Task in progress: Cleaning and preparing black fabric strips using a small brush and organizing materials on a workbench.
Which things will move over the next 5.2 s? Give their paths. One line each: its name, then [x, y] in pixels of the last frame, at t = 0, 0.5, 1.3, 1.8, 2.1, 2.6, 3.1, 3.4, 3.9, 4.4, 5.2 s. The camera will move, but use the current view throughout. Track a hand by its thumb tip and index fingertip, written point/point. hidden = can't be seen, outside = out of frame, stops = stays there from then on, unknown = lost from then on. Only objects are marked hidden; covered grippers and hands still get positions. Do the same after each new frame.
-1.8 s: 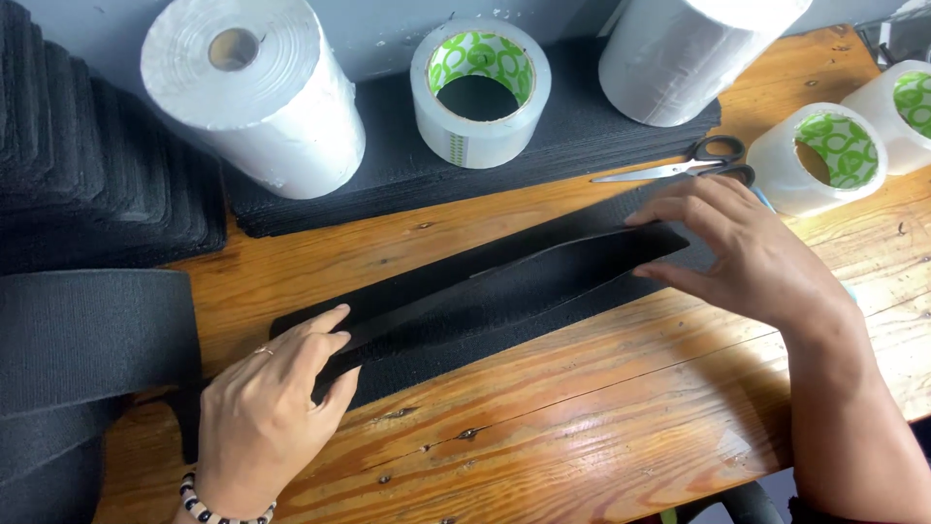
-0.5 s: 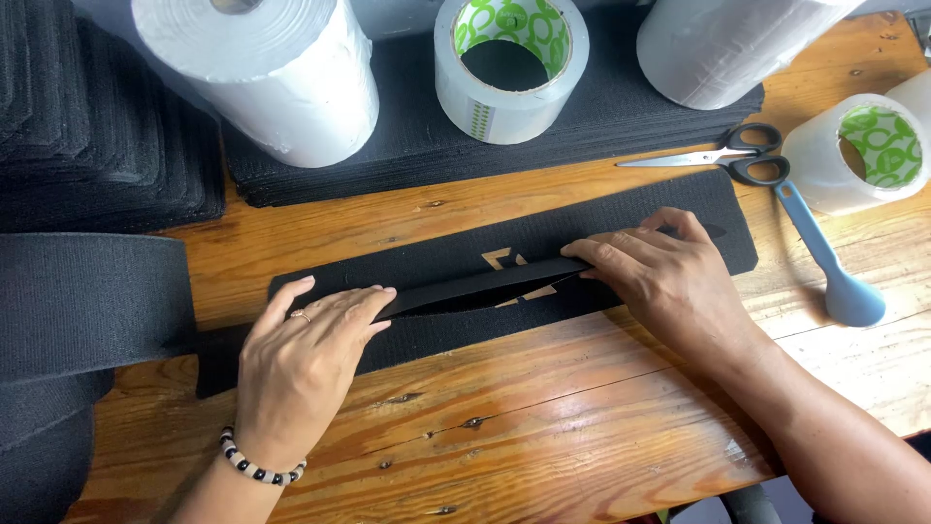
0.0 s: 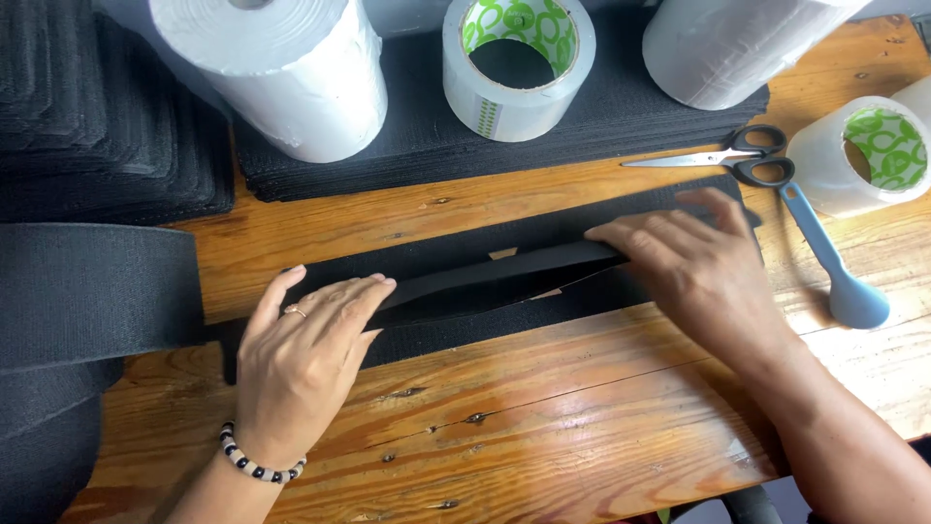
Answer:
plain black fabric strip: [487, 284] [531, 254] [527, 244] [520, 260] [506, 273] [485, 285] [485, 297] [489, 293] [489, 283] [516, 259] [524, 252]
left hand: [371, 325]/[389, 282] [341, 295]/[344, 271] [314, 286]/[329, 274] [330, 317]/[332, 250] [353, 312]/[340, 274] [371, 314]/[355, 293] [381, 324]/[373, 313] [387, 321]/[389, 304] [374, 316]/[374, 296] [352, 301]/[353, 281] [340, 294]/[336, 282]
right hand: [615, 247]/[592, 228] [696, 222]/[676, 187] [711, 206]/[701, 173] [690, 232]/[679, 194] [657, 250]/[644, 210] [631, 271]/[610, 225] [591, 290]/[583, 255] [589, 281]/[587, 266] [635, 285]/[604, 225] [665, 239]/[669, 209] [719, 235]/[724, 201]

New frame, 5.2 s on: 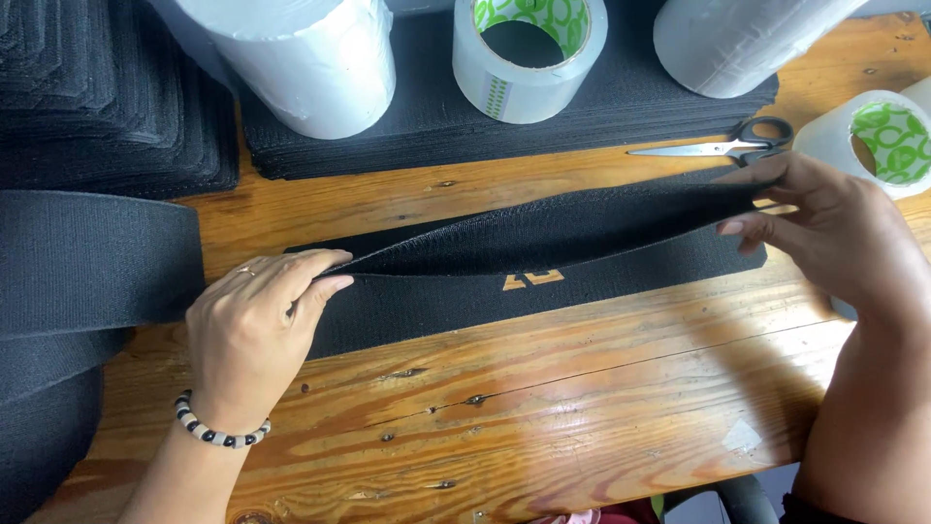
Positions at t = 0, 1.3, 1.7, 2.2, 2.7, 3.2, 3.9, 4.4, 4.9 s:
plain black fabric strip: [531, 236] [526, 254] [523, 255] [519, 252] [516, 260] [521, 254] [505, 253] stops
left hand: [345, 273]/[342, 260] [384, 306]/[370, 243] [394, 334]/[371, 225] [398, 332]/[354, 220] [374, 290]/[352, 288] [393, 348]/[370, 229] [302, 256]/[282, 209] [254, 237]/[267, 225] [386, 350]/[369, 235]
right hand: [725, 226]/[731, 192] [712, 240]/[701, 192] [686, 283]/[681, 172] [684, 292]/[679, 172] [675, 244]/[688, 227] [686, 278]/[681, 172] [776, 194]/[778, 111] [773, 142]/[773, 151] [827, 109]/[821, 105]

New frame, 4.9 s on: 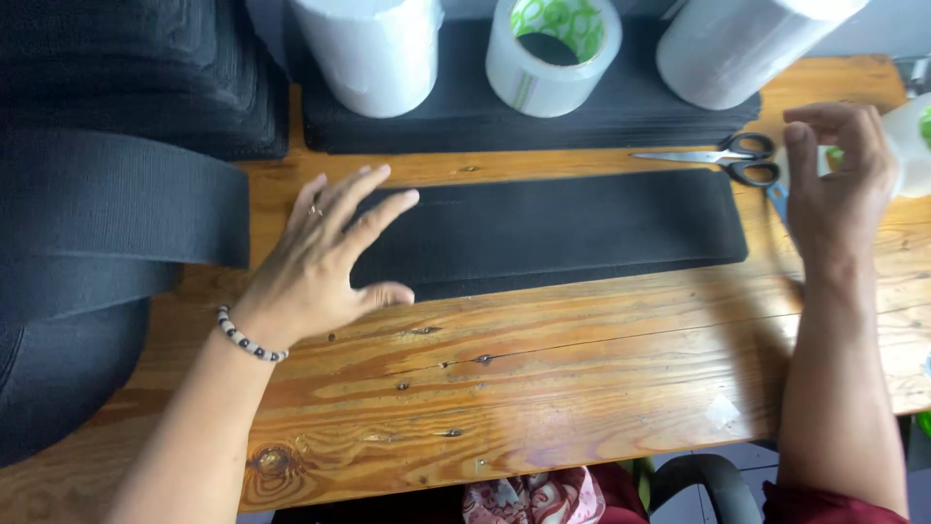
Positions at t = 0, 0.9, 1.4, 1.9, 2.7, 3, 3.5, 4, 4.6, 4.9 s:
white plastic-wrapped roll: [742, 44] [742, 44] [742, 44] [763, 3] [737, 344] [731, 368] stops
clear tape roll with green core: [553, 51] [553, 51] [553, 51] [553, 51] [553, 51] [553, 51] [553, 51] [553, 41] [527, 329] [511, 416]
left hand: [414, 301]/[411, 196] [410, 320]/[420, 201] [408, 332]/[418, 211] [410, 332]/[415, 211] [404, 337]/[411, 210] [419, 313]/[417, 183] [542, 155]/[554, 21] [536, 90]/[547, 62] [479, 386]/[498, 372] [463, 452]/[472, 457]
right hand: [799, 124]/[794, 121] [800, 116]/[862, 65] [753, 53]/outside [758, 44]/outside [792, 427]/[781, 339] [785, 453]/[767, 373] [829, 159]/[812, 150] [799, 173]/[790, 169] [781, 176]/[774, 174] [770, 178]/[764, 178]

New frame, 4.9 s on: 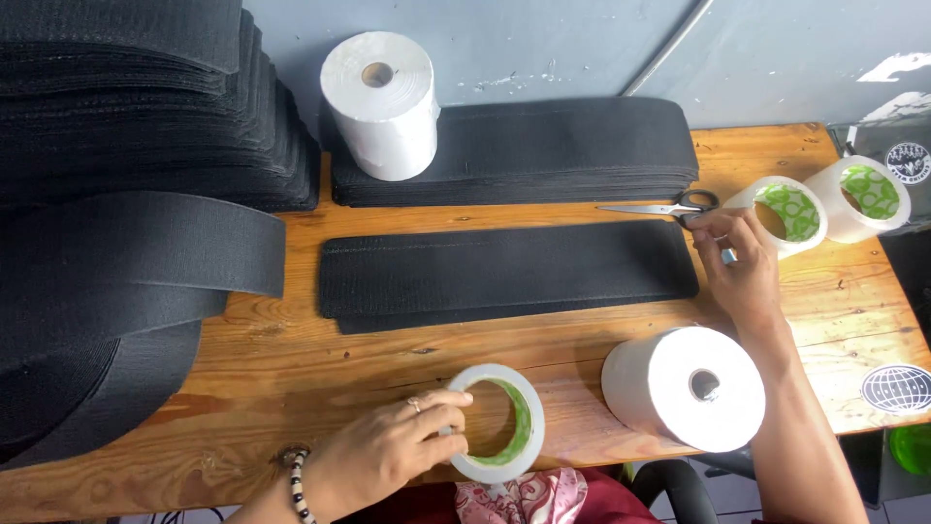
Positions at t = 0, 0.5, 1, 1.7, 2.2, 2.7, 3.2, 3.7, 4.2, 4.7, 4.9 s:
plain black fabric strip: [506, 271] [506, 271] [506, 271] [506, 271] [506, 271] [506, 271] [506, 271] [506, 271] [504, 275] [506, 299] [502, 297]
white plastic-wrapped roll: [380, 105] [380, 105] [382, 99] [344, 95] [332, 380] [315, 387] stops
small blue brush: [729, 255] [729, 255] [729, 255] [729, 255] [729, 255] [729, 255] [761, 220] [611, 149] [523, 100] [495, 104] [495, 103]
left hand: [447, 443]/[455, 449] [465, 329]/[466, 284] [446, 128]/[322, 35] [402, 149]/[235, 20] [351, 450]/[266, 341] [282, 418]/[258, 286] [364, 218]/[374, 185] [393, 225]/[397, 202] [416, 287]/[425, 237] [418, 317]/[433, 263] [421, 295]/[432, 252]
right hand: [703, 228]/[698, 229] [700, 232]/[691, 230] [697, 232]/[688, 231] [695, 234]/[683, 233] [694, 231]/[684, 230] [732, 298]/[753, 277] [800, 271]/[792, 254] [694, 219]/[674, 208] [647, 185]/[624, 182] [598, 171]/[594, 150] [569, 150]/[555, 130]

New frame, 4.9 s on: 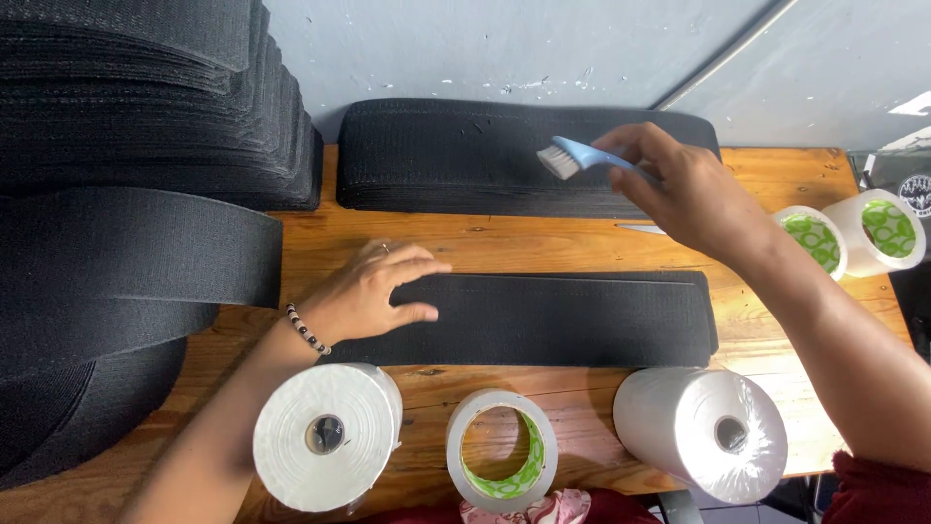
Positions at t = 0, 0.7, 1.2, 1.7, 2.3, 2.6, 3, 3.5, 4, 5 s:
small blue brush: [596, 159] [491, 114] [488, 123] [501, 162] [515, 109] [514, 95] [503, 96] [478, 108] [486, 149] [458, 140]
left hand: [437, 317]/[450, 270] [419, 238]/[423, 181] stops
right hand: [616, 177]/[600, 152] [526, 123]/[509, 108] [521, 136]/[505, 119] [543, 176]/[525, 156] [549, 123]/[532, 103] [550, 116]/[536, 90] [541, 116]/[526, 89] [510, 108]/[491, 94] [536, 142]/[517, 137] [500, 133]/[485, 128]

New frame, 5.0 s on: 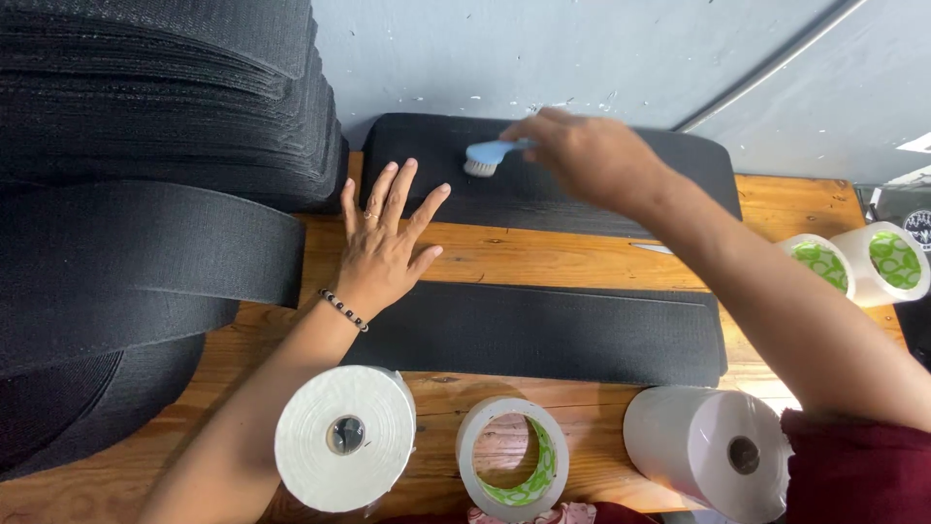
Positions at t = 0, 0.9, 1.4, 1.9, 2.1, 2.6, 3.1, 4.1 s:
small blue brush: [499, 151] [485, 161] [467, 172] [485, 151] [543, 134] [560, 138] [559, 138] [600, 104]
left hand: [438, 246]/[449, 191] [436, 246]/[439, 182] [437, 247]/[437, 187] [437, 247]/[439, 181] [429, 241]/[433, 179] [461, 170]/[463, 170] [465, 178]/[459, 187] [446, 254]/[437, 244]
right hand: [528, 148]/[514, 141] [513, 155]/[501, 147] [503, 179]/[487, 168] [516, 175]/[506, 150] [574, 158]/[564, 134] [587, 158]/[574, 140] [585, 156]/[574, 141] [639, 141]/[620, 104]

